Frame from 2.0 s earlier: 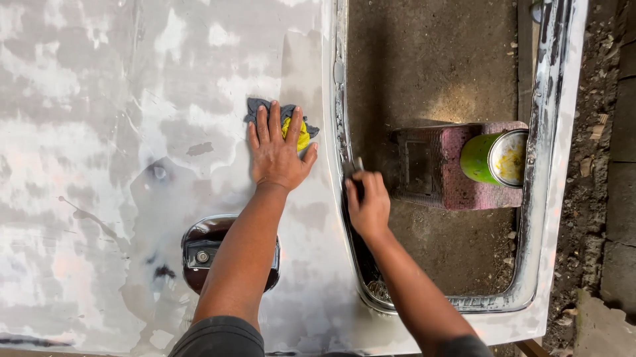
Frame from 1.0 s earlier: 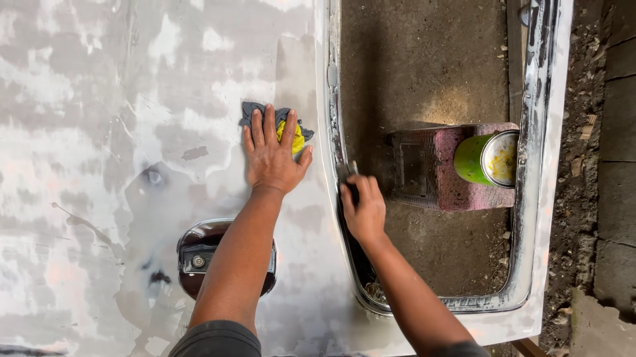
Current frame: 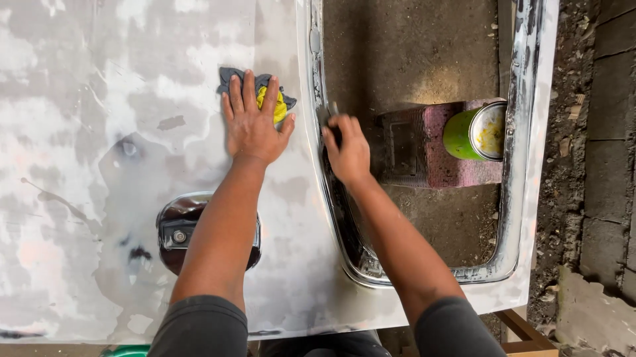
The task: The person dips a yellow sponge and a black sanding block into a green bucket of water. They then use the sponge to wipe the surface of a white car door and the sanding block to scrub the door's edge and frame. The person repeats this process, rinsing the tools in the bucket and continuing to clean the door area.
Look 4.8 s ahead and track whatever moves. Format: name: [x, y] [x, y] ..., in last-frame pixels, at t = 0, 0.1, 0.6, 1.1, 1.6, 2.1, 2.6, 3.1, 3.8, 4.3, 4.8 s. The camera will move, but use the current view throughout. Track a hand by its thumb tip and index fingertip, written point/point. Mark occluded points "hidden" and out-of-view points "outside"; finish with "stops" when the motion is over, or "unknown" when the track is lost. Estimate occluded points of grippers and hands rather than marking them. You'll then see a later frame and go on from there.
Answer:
yellow and grey sponge cloth: [260, 94] [265, 100] [319, 166] [326, 200] [311, 126] [312, 194] [291, 192] stops
black sanding block: [331, 119] [338, 159] [356, 205] [357, 206] [360, 201] [365, 227] [350, 189] [353, 189] [370, 238] [388, 251] [397, 251]
left hand: [292, 116]/[275, 77] [294, 114]/[279, 82] [333, 187]/[334, 159] [344, 222]/[342, 193] [331, 154]/[330, 122] [326, 217]/[323, 183] [311, 207]/[296, 181] stops
right hand: [325, 129]/[332, 121] [335, 170]/[341, 163] [353, 215]/[359, 210] [355, 216]/[361, 211] [358, 212]/[362, 208] [364, 235]/[371, 229] [348, 200]/[353, 195] [350, 201]/[353, 196] [369, 244]/[373, 237] [393, 261]/[393, 254] [403, 263]/[406, 256]

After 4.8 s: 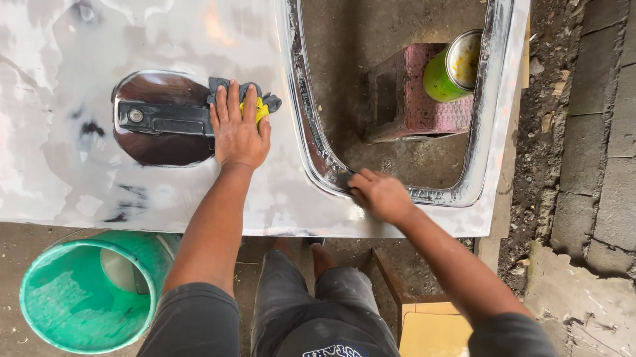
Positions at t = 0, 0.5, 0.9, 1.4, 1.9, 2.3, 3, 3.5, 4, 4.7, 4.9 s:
yellow and grey sponge cloth: [245, 101] [244, 100] [242, 96] [240, 97] [237, 96] [240, 95] outside outside outside stops
black sanding block: [349, 181] [357, 181] [310, 137] [297, 85] [292, 64] [287, 86] [278, 46] outside outside outside outside
left hand: [267, 120]/[252, 88] [265, 119]/[251, 87] [262, 115]/[249, 83] [261, 118]/[248, 84] [259, 116]/[246, 83] [259, 121]/[246, 85] [229, 6]/outside [227, 5]/outside [229, 1]/outside stops
right hand: [353, 194]/[357, 187] [361, 193]/[364, 184] [309, 150]/[313, 144] [296, 98]/[300, 92] [289, 74]/[296, 70] [286, 95]/[292, 89] [270, 76]/[279, 49] [265, 4]/outside outside outside outside

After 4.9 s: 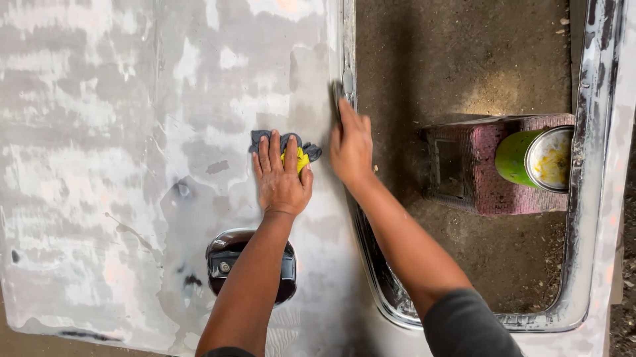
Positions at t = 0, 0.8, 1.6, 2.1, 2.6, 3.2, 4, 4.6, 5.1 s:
yellow and grey sponge cloth: [286, 150] [286, 150] [306, 100] stops
black sanding block: [337, 95] [340, 106] [345, 47] [344, 69] [346, 107] [345, 90] [346, 22] [345, 26] [346, 64]
left hand: [307, 169]/[291, 138] [308, 169]/[292, 138] [327, 122]/[318, 85] stops
right hand: [340, 128]/[343, 100] [346, 135]/[347, 108] [343, 75]/[345, 53] [345, 95]/[346, 74] [350, 135]/[352, 110] [351, 119]/[350, 84] [345, 60]/[339, 35] [347, 59]/[341, 36] [348, 94]/[343, 70]

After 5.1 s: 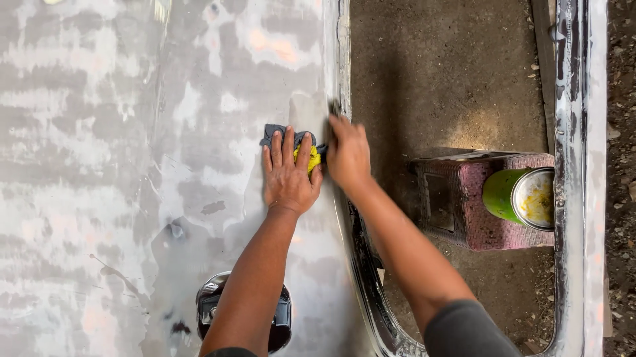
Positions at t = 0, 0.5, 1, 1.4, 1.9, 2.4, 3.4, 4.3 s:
yellow and grey sponge cloth: [295, 147] [294, 144] [293, 147] [293, 147] [294, 145] [285, 143] stops
black sanding block: [335, 111] [338, 176] [335, 169] [332, 119] [341, 201] [335, 171] [332, 103] [328, 164]
left hand: [317, 167]/[306, 134] [315, 166]/[304, 132] [315, 166]/[303, 132] [313, 167]/[303, 133] [311, 163]/[298, 131] [305, 159]/[287, 130] stops
right hand: [337, 140]/[332, 117] [347, 212]/[337, 182] [344, 207]/[332, 180] [334, 150]/[336, 119] [343, 234]/[341, 204] [337, 209]/[335, 176] [326, 138]/[331, 107] [332, 199]/[330, 169]

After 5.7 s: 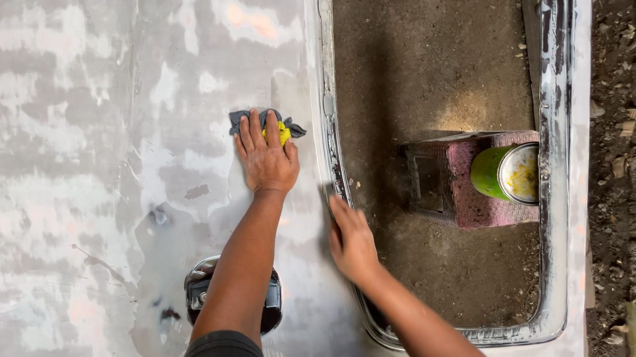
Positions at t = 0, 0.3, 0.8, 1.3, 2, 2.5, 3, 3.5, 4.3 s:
yellow and grey sponge cloth: [267, 127] [271, 136] [264, 171] [261, 176] [264, 175] [264, 172] [322, 132] [341, 220] [347, 295]
black sanding block: [329, 195] [327, 163] [327, 199] [301, 194] [305, 198] [305, 206] [320, 257] [338, 286] [374, 274]
left hand: [290, 142]/[270, 112] [291, 151]/[274, 121] [285, 190]/[272, 160] [287, 189]/[270, 162] [283, 190]/[267, 161] [286, 184]/[272, 153] [342, 159]/[342, 129] [354, 248]/[359, 223] [360, 310]/[362, 291]
right hand: [336, 230]/[335, 198] [333, 188]/[333, 161] [335, 233]/[331, 203] [319, 220]/[304, 199] [328, 221]/[309, 201] [329, 237]/[309, 209] [336, 283]/[326, 263] [350, 305]/[344, 290] [384, 293]/[379, 277]

